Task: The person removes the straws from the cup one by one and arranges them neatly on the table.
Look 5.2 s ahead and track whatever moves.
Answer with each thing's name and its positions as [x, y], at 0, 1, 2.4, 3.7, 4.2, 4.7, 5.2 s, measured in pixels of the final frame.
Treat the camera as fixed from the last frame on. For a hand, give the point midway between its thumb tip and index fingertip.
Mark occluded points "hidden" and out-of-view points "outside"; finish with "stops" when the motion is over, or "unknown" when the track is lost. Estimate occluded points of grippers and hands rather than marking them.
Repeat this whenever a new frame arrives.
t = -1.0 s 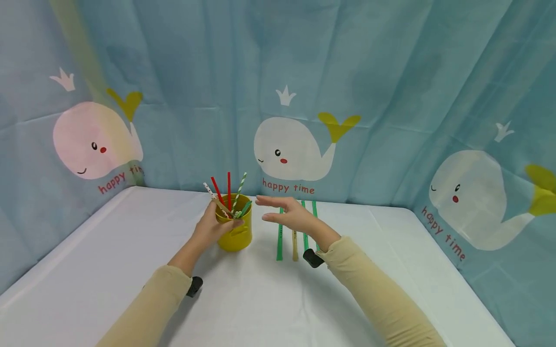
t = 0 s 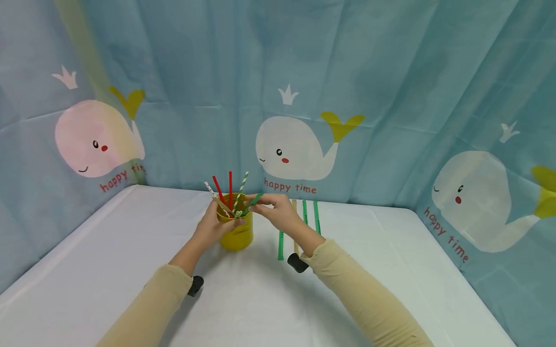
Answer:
green paper-wrapped straw: [249, 206] [291, 187] [337, 222] [331, 232] stops
right hand: [242, 205] [294, 181] [332, 200] [324, 230] [323, 230] [323, 230] [326, 225]

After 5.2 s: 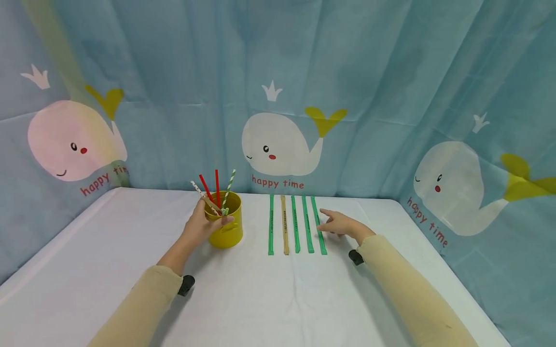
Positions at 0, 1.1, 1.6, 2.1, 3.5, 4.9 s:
brown paper-wrapped straw: [213, 206] [213, 206] [206, 206] [218, 199] [299, 191] [329, 210]
right hand: [314, 219] [223, 199] [202, 207] [212, 204] [300, 169] [323, 191]

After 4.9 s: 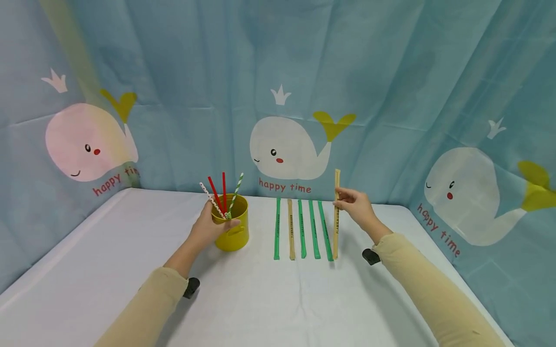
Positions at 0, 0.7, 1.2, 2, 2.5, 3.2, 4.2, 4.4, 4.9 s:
brown paper-wrapped straw: [336, 215] [337, 226] [336, 234] [339, 235] [338, 231] [333, 226] stops
right hand: [330, 196] [329, 212] [327, 223] [331, 235] [330, 232] [333, 226] [273, 211] [250, 215] [218, 217]

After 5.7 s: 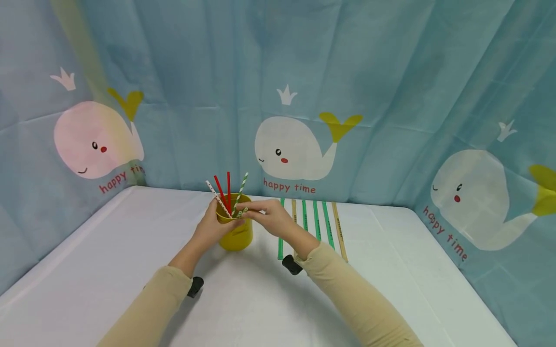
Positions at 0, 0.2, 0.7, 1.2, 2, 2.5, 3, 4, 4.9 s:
lime green straw: [240, 213] [248, 211] [266, 202] [289, 201] [291, 267] [282, 290] [283, 306] stops
right hand: [233, 213] [245, 208] [277, 195] [298, 185] [281, 229] [275, 254] [271, 275] [272, 296] [261, 238]

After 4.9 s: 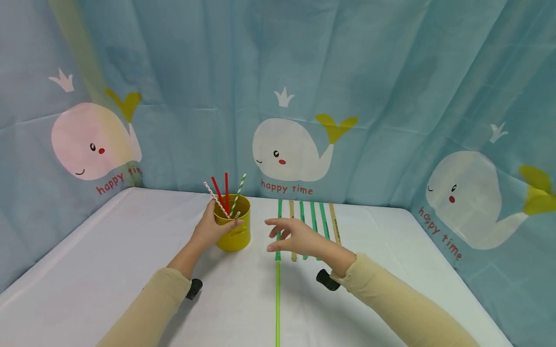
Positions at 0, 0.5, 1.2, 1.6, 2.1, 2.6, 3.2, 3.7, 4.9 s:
green and white striped straw: [237, 214] [237, 214] [241, 214] [249, 213] [267, 207] [298, 244] [304, 277] [295, 291] [296, 307]
right hand: [259, 238] [234, 213] [234, 208] [251, 211] [279, 204] [300, 203] [293, 232] [289, 253] [288, 280]

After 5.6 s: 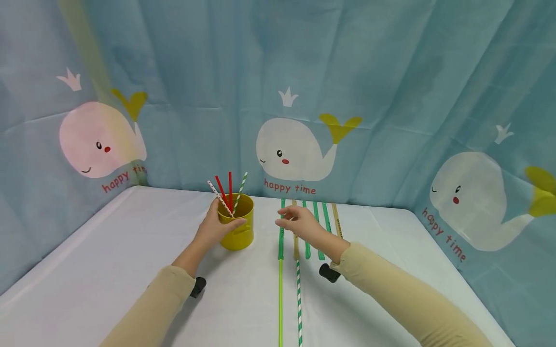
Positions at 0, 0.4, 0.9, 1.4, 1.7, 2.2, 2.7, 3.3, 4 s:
green and white striped straw: [240, 193] [240, 193] [240, 193] [240, 193] [248, 192] [254, 192] [269, 188] [299, 201] [312, 238]
right hand: [270, 219] [245, 193] [245, 194] [246, 193] [243, 188] [249, 184] [272, 171] [299, 175] [305, 213]

